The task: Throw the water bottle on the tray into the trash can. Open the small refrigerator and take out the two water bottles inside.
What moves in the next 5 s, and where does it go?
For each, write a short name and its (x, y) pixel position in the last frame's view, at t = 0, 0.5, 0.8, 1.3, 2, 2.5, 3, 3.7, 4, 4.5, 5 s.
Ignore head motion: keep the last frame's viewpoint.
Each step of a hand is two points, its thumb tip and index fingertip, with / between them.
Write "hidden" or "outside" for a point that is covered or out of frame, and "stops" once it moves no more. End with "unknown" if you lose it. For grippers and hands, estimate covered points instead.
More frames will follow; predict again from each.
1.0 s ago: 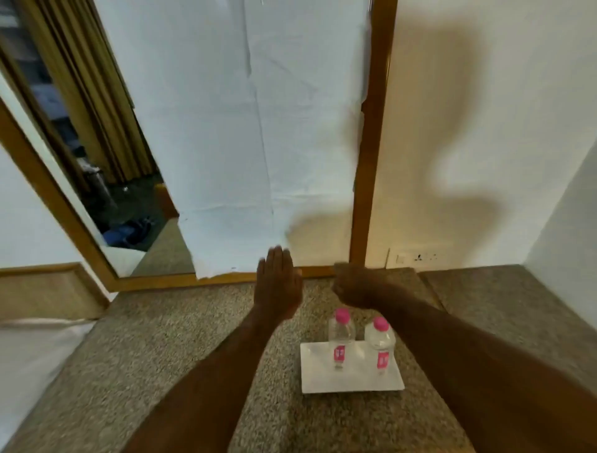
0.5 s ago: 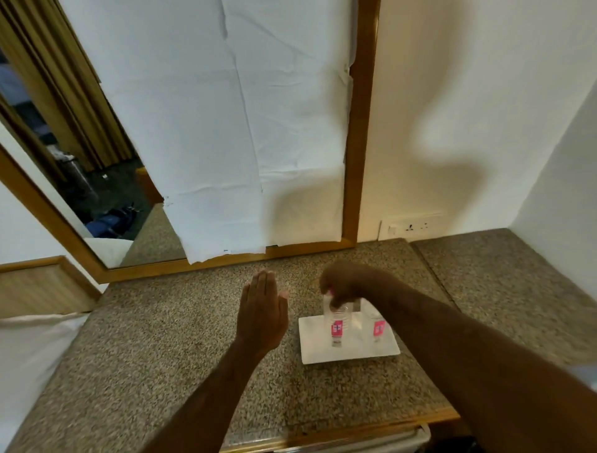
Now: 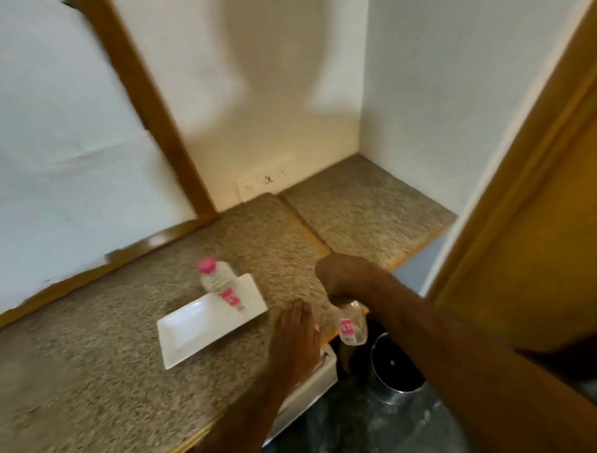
clear water bottle with pink cap: (350, 321) (384, 358) (383, 363) stops
white mini refrigerator door: (306, 394) (306, 394) (306, 394) (306, 394) (274, 402) (298, 419) (356, 442) (403, 419) (403, 419) (403, 419) (397, 428)
clear water bottle with pink cap: hidden hidden hidden hidden hidden hidden (332, 414) (351, 396) (346, 395) (343, 413) (321, 450)
clear water bottle with pink cap: hidden hidden hidden hidden hidden hidden (341, 431) (341, 431) (356, 412) (376, 435) (362, 444)
left hand: (313, 325)/(304, 303) (355, 296)/(341, 277) (354, 293)/(340, 275) (272, 428)/(273, 414) (246, 451)/(234, 433) outside (322, 440)/(318, 431) (345, 410)/(353, 397) (346, 408)/(349, 401) (334, 421)/(331, 404) outside/(306, 442)
right hand: (341, 297)/(338, 293) (395, 349)/(394, 342) (397, 356)/(400, 349) (327, 431)/(324, 415) (258, 428)/(262, 407) outside/(282, 441) outside (377, 434)/(381, 423) (361, 428)/(363, 403) (382, 445)/(383, 432) (406, 403)/(387, 391)

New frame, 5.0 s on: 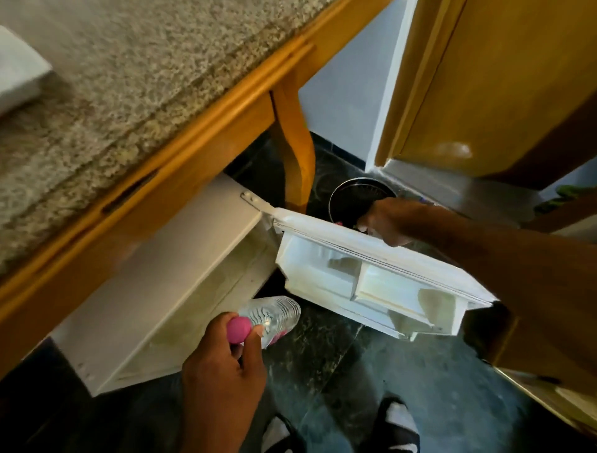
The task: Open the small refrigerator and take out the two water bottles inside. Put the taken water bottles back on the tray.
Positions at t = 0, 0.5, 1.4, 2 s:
white mini refrigerator door: (375, 271) (295, 338) (62, 430) (62, 430)
clear water bottle with pink cap: (266, 320) (180, 382) outside hidden
clear water bottle with pink cap: (334, 293) (322, 312) (104, 328) hidden
left hand: (261, 333)/(242, 319) (184, 396)/(156, 382) outside unknown
right hand: (384, 231)/(356, 229) (315, 305)/(301, 293) (144, 275)/(111, 269) unknown

